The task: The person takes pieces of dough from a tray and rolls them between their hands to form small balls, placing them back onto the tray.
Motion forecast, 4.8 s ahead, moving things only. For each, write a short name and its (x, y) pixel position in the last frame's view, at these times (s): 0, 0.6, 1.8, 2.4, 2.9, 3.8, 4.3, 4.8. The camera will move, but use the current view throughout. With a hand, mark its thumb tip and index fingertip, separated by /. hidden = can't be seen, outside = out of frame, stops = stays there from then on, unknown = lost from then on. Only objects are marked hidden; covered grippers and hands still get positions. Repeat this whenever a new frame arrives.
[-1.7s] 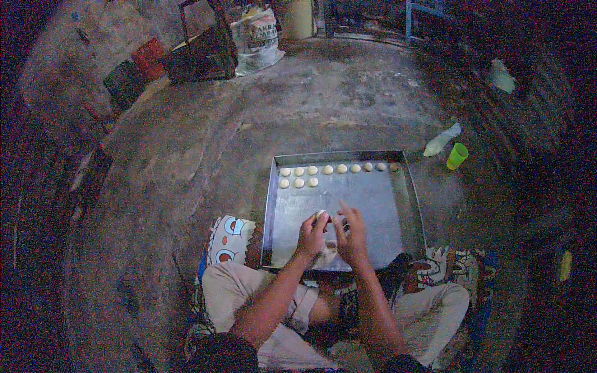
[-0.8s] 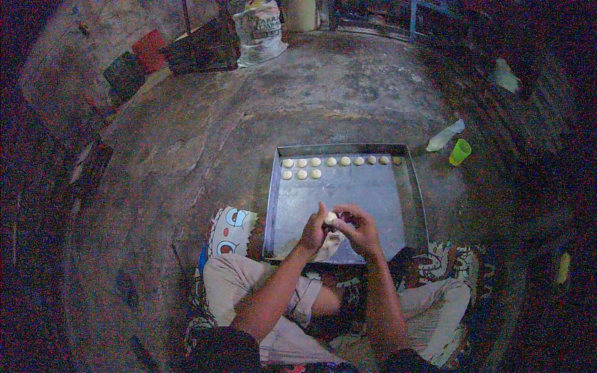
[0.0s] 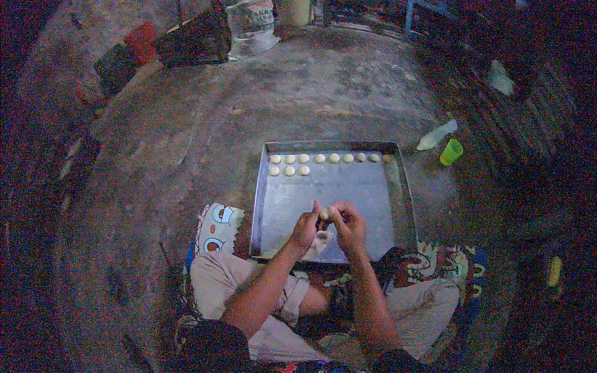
small pale dough ball: (325, 214) (324, 215) (325, 218) (341, 202) (339, 199) (331, 214) (327, 223) (324, 225)
left hand: (314, 203)/(322, 226) (316, 207)/(325, 221) (317, 209)/(325, 228) (313, 198)/(322, 220) (312, 195)/(325, 207) (305, 196)/(328, 190) (305, 199)/(340, 193) (296, 201)/(334, 198)
right hand: (332, 212)/(330, 212) (331, 219)/(330, 216) (325, 218)/(325, 215) (344, 200)/(340, 194) (342, 196)/(338, 192) (314, 192)/(318, 176) (329, 188)/(325, 179) (335, 184)/(319, 192)

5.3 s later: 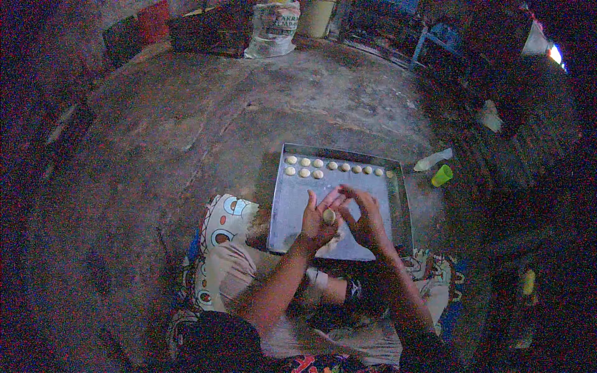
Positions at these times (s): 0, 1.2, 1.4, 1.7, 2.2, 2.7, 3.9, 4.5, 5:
small pale dough ball: (329, 216) hidden hidden (338, 216) (337, 182) (331, 176) (319, 163) stops
left hand: (309, 190)/(343, 188) (320, 201)/(343, 190) (309, 207)/(331, 196) (306, 197)/(328, 191) (329, 207)/(331, 208) (338, 215)/(338, 218) (327, 220)/(325, 221) (315, 224)/(319, 208) (311, 217)/(314, 212)
right hand: (344, 207)/(345, 187) (329, 192)/(333, 177) (323, 210)/(327, 197) (333, 216)/(335, 207) (336, 185)/(339, 182) (331, 180)/(339, 178) (326, 229)/(331, 219) (320, 215)/(326, 211) (321, 217)/(324, 215)

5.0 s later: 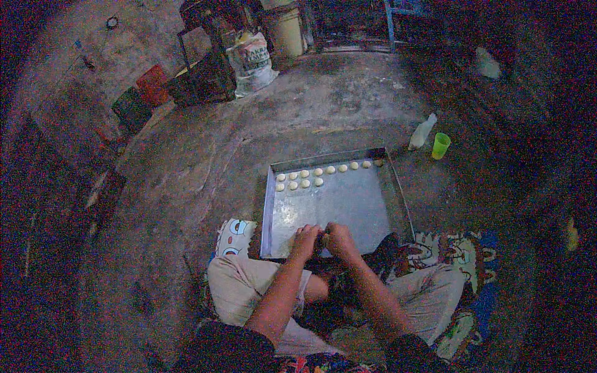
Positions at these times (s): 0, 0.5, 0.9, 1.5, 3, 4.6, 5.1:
small pale dough piece: hidden (329, 243) (357, 209) (339, 227) (340, 219) (346, 216) (338, 208)
left hand: (317, 235)/(320, 230) (322, 239)/(325, 237) (327, 234)/(326, 222) (336, 228)/(334, 223) (336, 225)/(337, 218) (326, 249)/(319, 235) (327, 229)/(323, 220)
right hand: (325, 234)/(328, 232) (330, 243)/(334, 243) (364, 214)/(358, 207) (344, 230)/(344, 220) (339, 221)/(340, 220) (350, 219)/(344, 209) (344, 205)/(335, 208)

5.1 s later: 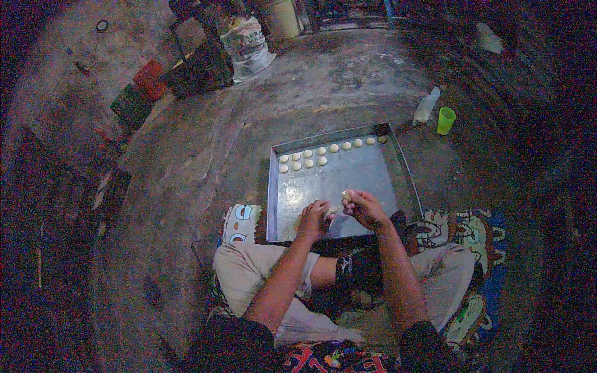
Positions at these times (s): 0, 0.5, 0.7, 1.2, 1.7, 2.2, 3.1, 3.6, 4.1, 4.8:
small pale dough piece: (347, 196) (337, 198) (338, 202) (342, 202) (345, 202) (338, 199) (338, 202) (336, 203) (343, 197) (340, 210)
left hand: (334, 215)/(330, 205) (337, 203)/(333, 194) (335, 204)/(333, 199) (340, 208)/(339, 195) (343, 213)/(342, 198) (335, 205)/(333, 201) (331, 204)/(332, 199) (338, 204)/(338, 197) (344, 201)/(342, 189) (335, 205)/(344, 205)
right hand: (352, 193)/(344, 196) (342, 199)/(336, 204) (341, 204)/(340, 201) (348, 205)/(347, 198) (347, 207)/(346, 199) (346, 201)/(345, 196) (343, 206)/(341, 198) (340, 206)/(343, 207) (344, 197)/(342, 202) (341, 208)/(342, 215)

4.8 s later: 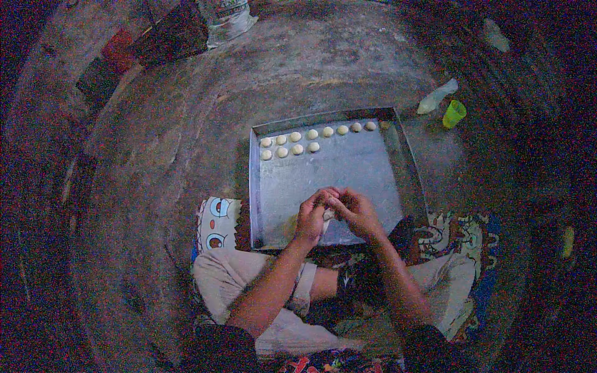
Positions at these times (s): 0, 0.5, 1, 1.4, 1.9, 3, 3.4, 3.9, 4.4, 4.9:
small pale dough piece: (331, 200) (334, 200) (321, 195) (323, 187) (331, 187) (327, 186) (332, 189) (332, 191) (323, 185) (327, 182)
left hand: (325, 194)/(336, 194) (328, 195)/(330, 190) (317, 194)/(319, 187) (325, 193)/(321, 181) (327, 189)/(328, 183) (323, 188)/(323, 183) (331, 191)/(331, 187) (331, 191)/(333, 182) (322, 186)/(322, 183) (328, 187)/(330, 180)
right hand: (332, 197)/(334, 207) (338, 198)/(335, 205) (335, 225)/(339, 220) (338, 226)/(338, 224) (342, 189)/(343, 183) (333, 193)/(333, 185) (340, 192)/(339, 187) (337, 196)/(338, 187) (334, 191)/(332, 189) (332, 185)/(331, 186)

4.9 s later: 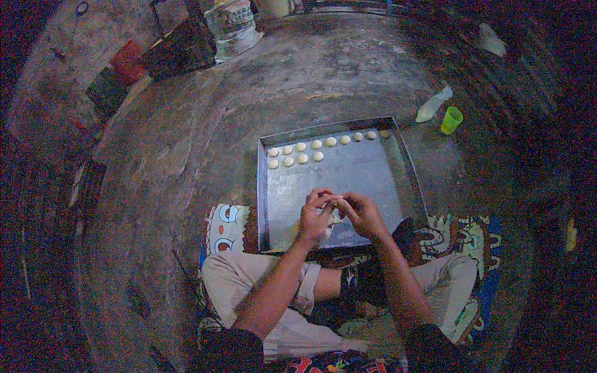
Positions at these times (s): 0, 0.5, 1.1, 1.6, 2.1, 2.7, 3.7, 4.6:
left hand: (336, 204)/(337, 197) (329, 200)/(328, 195) (334, 201)/(334, 192) (333, 199)/(333, 193) (329, 199)/(325, 194) (335, 201)/(335, 193) stops
right hand: (340, 203)/(338, 203) (334, 207)/(334, 201) (340, 204)/(344, 199) (338, 203)/(339, 198) (335, 205)/(342, 195) (346, 200)/(345, 200) (339, 198)/(338, 188) (339, 201)/(333, 202)

